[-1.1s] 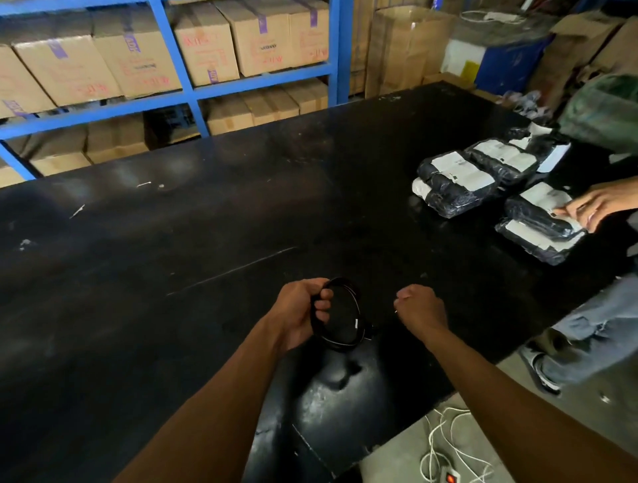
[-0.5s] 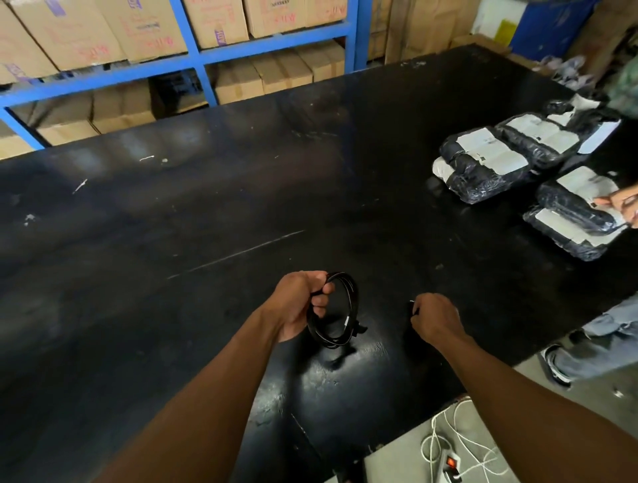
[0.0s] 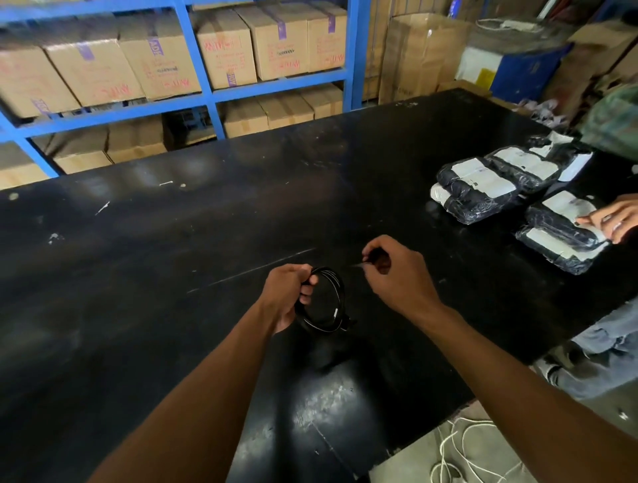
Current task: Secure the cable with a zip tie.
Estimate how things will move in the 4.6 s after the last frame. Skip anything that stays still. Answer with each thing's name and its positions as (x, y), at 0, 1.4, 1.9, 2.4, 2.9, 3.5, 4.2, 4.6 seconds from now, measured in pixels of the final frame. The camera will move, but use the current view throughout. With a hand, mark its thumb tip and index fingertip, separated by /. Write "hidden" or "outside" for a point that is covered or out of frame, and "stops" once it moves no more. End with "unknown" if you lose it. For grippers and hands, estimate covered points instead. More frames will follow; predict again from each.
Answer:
coiled black cable: (322, 300) (318, 296) (319, 294) (313, 296) (316, 299) (310, 294) (305, 313) (303, 307)
black cable tie strap: (373, 259) (325, 254) (329, 253) (333, 253) (334, 251) (329, 254) (321, 271) (316, 260)
left hand: (308, 271)/(315, 272) (307, 262)/(317, 255) (315, 254)/(323, 253) (310, 260)/(317, 257) (314, 265)/(322, 261) (318, 269)/(317, 268) (314, 279)/(313, 276) (304, 268)/(303, 264)
right hand: (366, 266)/(364, 257) (346, 269)/(338, 261) (345, 258)/(343, 261) (338, 254)/(330, 254) (341, 256)/(330, 249) (331, 260)/(329, 252) (323, 257)/(325, 277) (319, 241)/(319, 265)

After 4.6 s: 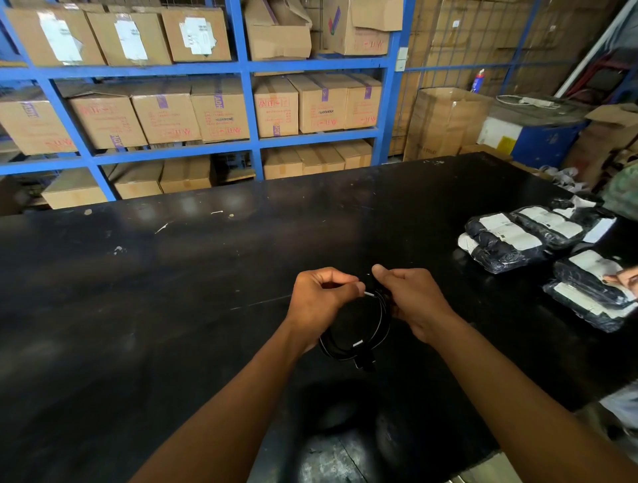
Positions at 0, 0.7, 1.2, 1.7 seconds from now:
coiled black cable: (356, 323) (355, 307) (324, 278) (266, 295)
black cable tie strap: (370, 282) (343, 266) (292, 256) (235, 296)
left hand: (362, 287)/(359, 284) (335, 277)/(349, 293) (292, 268)/(309, 272) (253, 310)/(258, 306)
right hand: (373, 266)/(370, 288) (366, 274)/(360, 284) (344, 285)/(350, 287) (283, 296)/(288, 290)

